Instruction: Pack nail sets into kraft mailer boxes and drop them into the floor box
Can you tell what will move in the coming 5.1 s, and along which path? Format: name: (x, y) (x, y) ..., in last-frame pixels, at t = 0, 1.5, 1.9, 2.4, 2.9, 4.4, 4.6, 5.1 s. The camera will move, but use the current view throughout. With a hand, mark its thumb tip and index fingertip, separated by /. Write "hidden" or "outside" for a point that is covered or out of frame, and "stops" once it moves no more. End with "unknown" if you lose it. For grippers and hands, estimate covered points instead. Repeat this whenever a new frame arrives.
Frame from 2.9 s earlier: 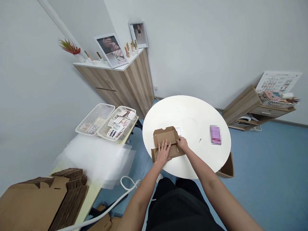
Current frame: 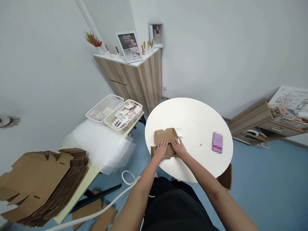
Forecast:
kraft mailer box: (166, 143) (165, 144) (165, 144) (165, 144) (165, 144) (161, 138) (164, 137) (164, 138)
white foam-wrapped nail set: (179, 133) (179, 133) (179, 133) (179, 133) (179, 133) (179, 134) (177, 135) (169, 143)
left hand: (171, 158)/(169, 141) (154, 154)/(156, 144) (161, 150)/(158, 147) (158, 149)/(156, 147) (157, 148)/(157, 146) (165, 151)/(159, 136) (167, 151)/(163, 136) (168, 151)/(164, 136)
right hand: (173, 156)/(169, 141) (171, 157)/(169, 142) (171, 157)/(169, 142) (171, 157)/(169, 142) (171, 156)/(168, 142) (181, 134)/(182, 134) (179, 134)/(182, 134) (170, 144)/(171, 142)

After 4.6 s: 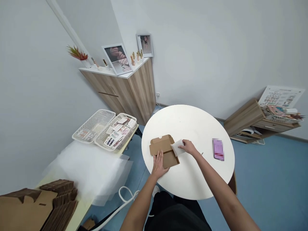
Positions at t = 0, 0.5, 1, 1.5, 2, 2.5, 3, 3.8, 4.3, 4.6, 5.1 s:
kraft mailer box: (164, 151) (164, 152) (164, 151) (165, 150) (166, 152) (168, 156) (171, 163) (171, 164) (171, 162) stops
white foam-wrapped nail set: (178, 148) (170, 158) (169, 159) (169, 160) (170, 161) (170, 161) hidden hidden hidden hidden hidden
left hand: (169, 167)/(163, 151) (170, 166)/(164, 151) (170, 166)/(165, 151) (170, 167)/(166, 153) (156, 150)/(151, 147) (158, 150)/(156, 145) (159, 170)/(163, 160) (163, 176)/(161, 165) (160, 159)/(161, 160) stops
right hand: (180, 146)/(183, 147) (172, 158)/(172, 155) (171, 159)/(172, 153) (171, 156)/(172, 155) (175, 141)/(175, 141) (177, 146)/(176, 143) (186, 164)/(179, 157) (182, 172)/(179, 162) (181, 156)/(177, 158) (181, 157)/(179, 159) (181, 158)/(177, 155)

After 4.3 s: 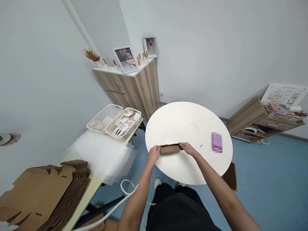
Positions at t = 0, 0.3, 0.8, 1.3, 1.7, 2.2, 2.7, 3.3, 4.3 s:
kraft mailer box: (170, 150) (170, 149) (169, 149) (169, 149) (170, 151) (170, 151) (169, 150) (214, 168) (290, 190)
left hand: (160, 147)/(162, 148) (162, 145)/(161, 147) (161, 145)/(161, 147) (162, 143)/(160, 148) (162, 149)/(161, 149) (162, 150)/(161, 149) (159, 155)/(161, 148) (195, 162)/(199, 156) (253, 185)/(248, 177)
right hand: (180, 144)/(176, 147) (179, 145)/(177, 147) (180, 147)/(177, 144) (179, 147)/(177, 147) (181, 149)/(178, 145) (181, 149)/(177, 145) (179, 154)/(175, 145) (216, 174)/(216, 162) (287, 198)/(281, 186)

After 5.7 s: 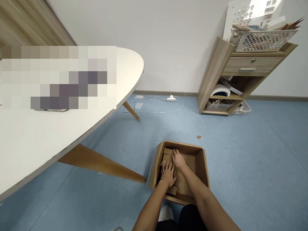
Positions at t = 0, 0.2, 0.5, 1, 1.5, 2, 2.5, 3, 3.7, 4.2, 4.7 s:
left hand: (177, 175)/(174, 163) (176, 175)/(174, 162) (174, 177)/(173, 165) (118, 225)/(147, 192) unknown
right hand: (173, 155)/(173, 149) (174, 155)/(174, 150) (180, 156)/(178, 156) (181, 159)/(173, 163) unknown

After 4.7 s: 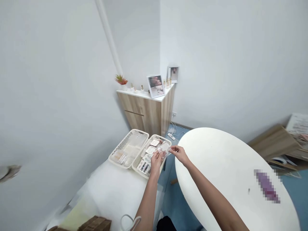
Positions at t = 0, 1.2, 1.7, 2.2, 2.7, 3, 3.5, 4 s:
clear hinged plastic case: (164, 150) (233, 179) (228, 178) (226, 179) (221, 173) (217, 167) (215, 168) (215, 168)
left hand: (162, 152)/(161, 149) (235, 176)/(228, 171) (231, 176)/(223, 172) (228, 176)/(221, 173) (212, 164)/(213, 166) (210, 163)/(208, 162) (205, 166)/(203, 162) (170, 168)/(168, 163)
right hand: (170, 150)/(170, 149) (241, 180)/(231, 172) (235, 180)/(225, 172) (234, 180)/(224, 174) (232, 170)/(227, 172) (228, 169)/(227, 170) (226, 171)/(225, 168) (188, 156)/(186, 151)

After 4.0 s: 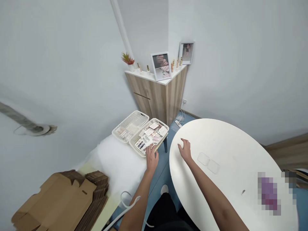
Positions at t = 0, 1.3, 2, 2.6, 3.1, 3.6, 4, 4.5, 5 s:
clear hinged plastic case: (208, 163) (208, 163) (208, 163) (208, 163) (207, 161) (205, 164) (204, 165) (205, 166) (207, 171)
press-on nail card: hidden (144, 139) (210, 154) (211, 164) (209, 164) (203, 169) (203, 172) stops
left hand: (158, 150)/(158, 146) (146, 155)/(143, 151) (191, 164)/(192, 156) (197, 170)/(201, 162) (196, 170)/(200, 162) (199, 167)/(199, 160) (200, 178)/(201, 167) (199, 177)/(202, 167) (197, 175)/(198, 163)
right hand: (180, 144)/(180, 139) (145, 139)/(144, 140) (214, 155)/(210, 153) (211, 169)/(206, 164) (210, 171)/(212, 159) (207, 171)/(211, 167) (208, 161)/(206, 153) (210, 163)/(206, 156) (213, 167)/(209, 164)

